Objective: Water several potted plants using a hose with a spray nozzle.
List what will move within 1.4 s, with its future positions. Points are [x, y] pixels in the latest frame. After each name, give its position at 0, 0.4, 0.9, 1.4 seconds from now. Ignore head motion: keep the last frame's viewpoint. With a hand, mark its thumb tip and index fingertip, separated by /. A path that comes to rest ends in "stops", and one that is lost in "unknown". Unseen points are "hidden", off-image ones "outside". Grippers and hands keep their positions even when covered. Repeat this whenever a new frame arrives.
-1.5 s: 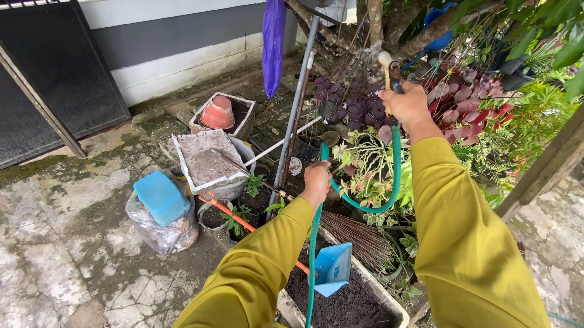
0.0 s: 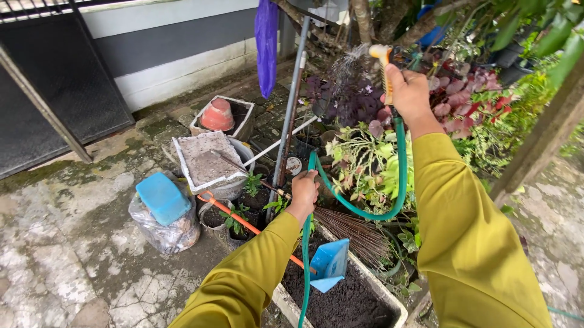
white and orange spray nozzle: [384, 69] [389, 58] [403, 57] [380, 137]
green garden hose: [332, 191] [317, 187] [327, 192] [338, 223]
left hand: [313, 171]/[318, 174] [299, 177]/[303, 178] [313, 182]/[316, 185] [330, 182]/[332, 185]
right hand: [389, 66]/[385, 83] [391, 59]/[385, 76] [401, 63]/[399, 82] [379, 127]/[377, 142]

